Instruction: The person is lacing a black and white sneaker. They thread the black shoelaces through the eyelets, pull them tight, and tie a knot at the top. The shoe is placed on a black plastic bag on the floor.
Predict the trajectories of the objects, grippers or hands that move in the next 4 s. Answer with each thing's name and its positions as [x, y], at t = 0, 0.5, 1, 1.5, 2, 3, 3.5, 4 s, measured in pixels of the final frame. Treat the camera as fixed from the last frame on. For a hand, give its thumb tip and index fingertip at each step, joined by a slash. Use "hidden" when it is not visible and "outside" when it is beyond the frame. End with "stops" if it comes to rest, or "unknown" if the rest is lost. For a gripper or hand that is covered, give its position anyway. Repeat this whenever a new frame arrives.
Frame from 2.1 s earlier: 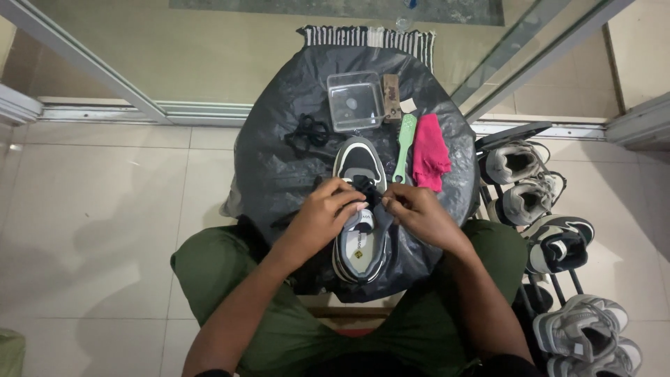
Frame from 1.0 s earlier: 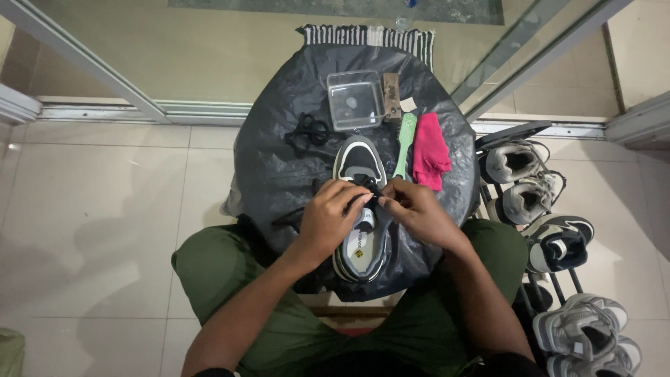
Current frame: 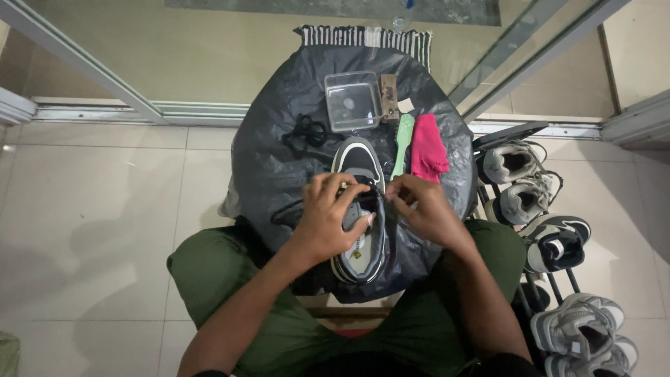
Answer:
left hand: [368, 215]/[367, 190] [346, 209]/[349, 185] [343, 208]/[345, 193] [342, 207]/[341, 195] [341, 207]/[341, 197] [341, 209]/[340, 198] [343, 208]/[341, 195] [343, 210]/[338, 207]
right hand: [390, 202]/[387, 192] [435, 175]/[437, 165] [389, 201]/[386, 197] [383, 201]/[376, 196] [421, 194]/[413, 186] [412, 190]/[405, 187] [486, 150]/[482, 140] [497, 149]/[514, 135]

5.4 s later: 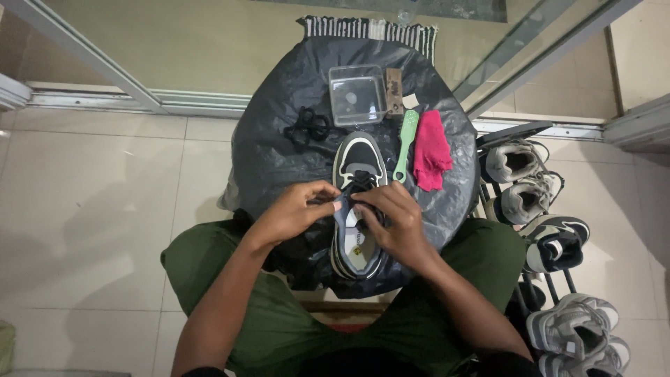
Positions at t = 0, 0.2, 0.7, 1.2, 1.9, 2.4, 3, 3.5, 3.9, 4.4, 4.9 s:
left hand: [339, 206]/[343, 194] [339, 207]/[343, 195] [344, 209]/[345, 197] [345, 202]/[347, 193] [339, 213]/[341, 196] [340, 214]/[343, 197] [342, 211]/[349, 211] [350, 223]/[355, 206] [355, 206]/[361, 196] [358, 218]/[364, 213] [343, 215]/[341, 197]
right hand: [357, 204]/[354, 200] [354, 206]/[352, 202] [354, 204]/[353, 202] [353, 205]/[354, 203] [357, 200]/[358, 200] [354, 202]/[356, 201] [375, 203]/[378, 203] [374, 192]/[375, 192] [386, 186]/[387, 185] [465, 164]/[461, 160] [412, 176]/[415, 171]

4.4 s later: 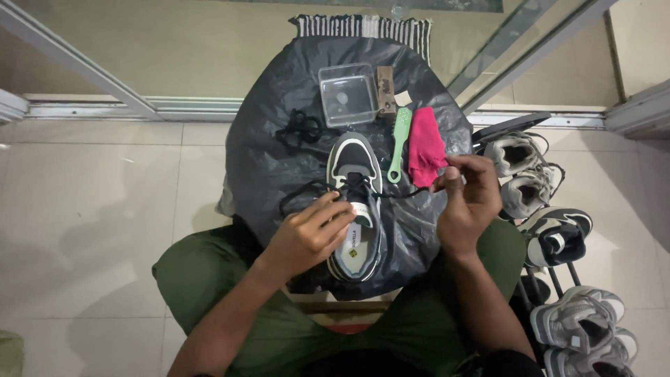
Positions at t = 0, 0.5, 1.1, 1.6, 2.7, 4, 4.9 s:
left hand: [349, 222]/[354, 217] [333, 219]/[331, 201] [329, 216]/[334, 194] [331, 218]/[339, 195] [348, 215]/[347, 206] stops
right hand: [454, 164]/[451, 160] [401, 178]/[404, 173] [357, 206]/[358, 203] [347, 204]/[346, 202] [366, 200]/[366, 198] [365, 204]/[365, 202] [362, 208]/[362, 206]

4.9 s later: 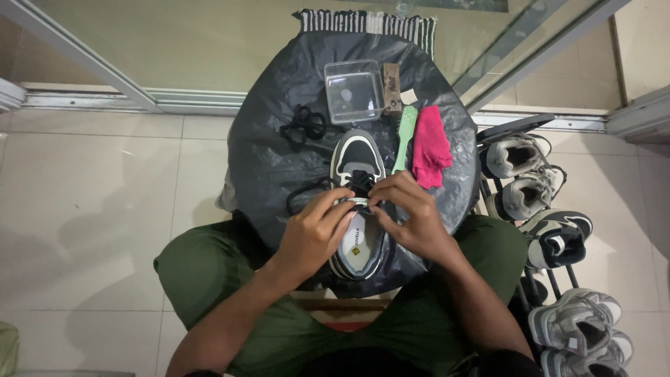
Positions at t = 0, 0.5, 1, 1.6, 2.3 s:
left hand: [353, 212]/[355, 203] [354, 212]/[355, 204] [354, 210]/[353, 205] [344, 203]/[350, 215] [338, 199]/[338, 210]
right hand: [369, 207]/[369, 205] [365, 210]/[365, 209] [358, 211]/[358, 205] stops

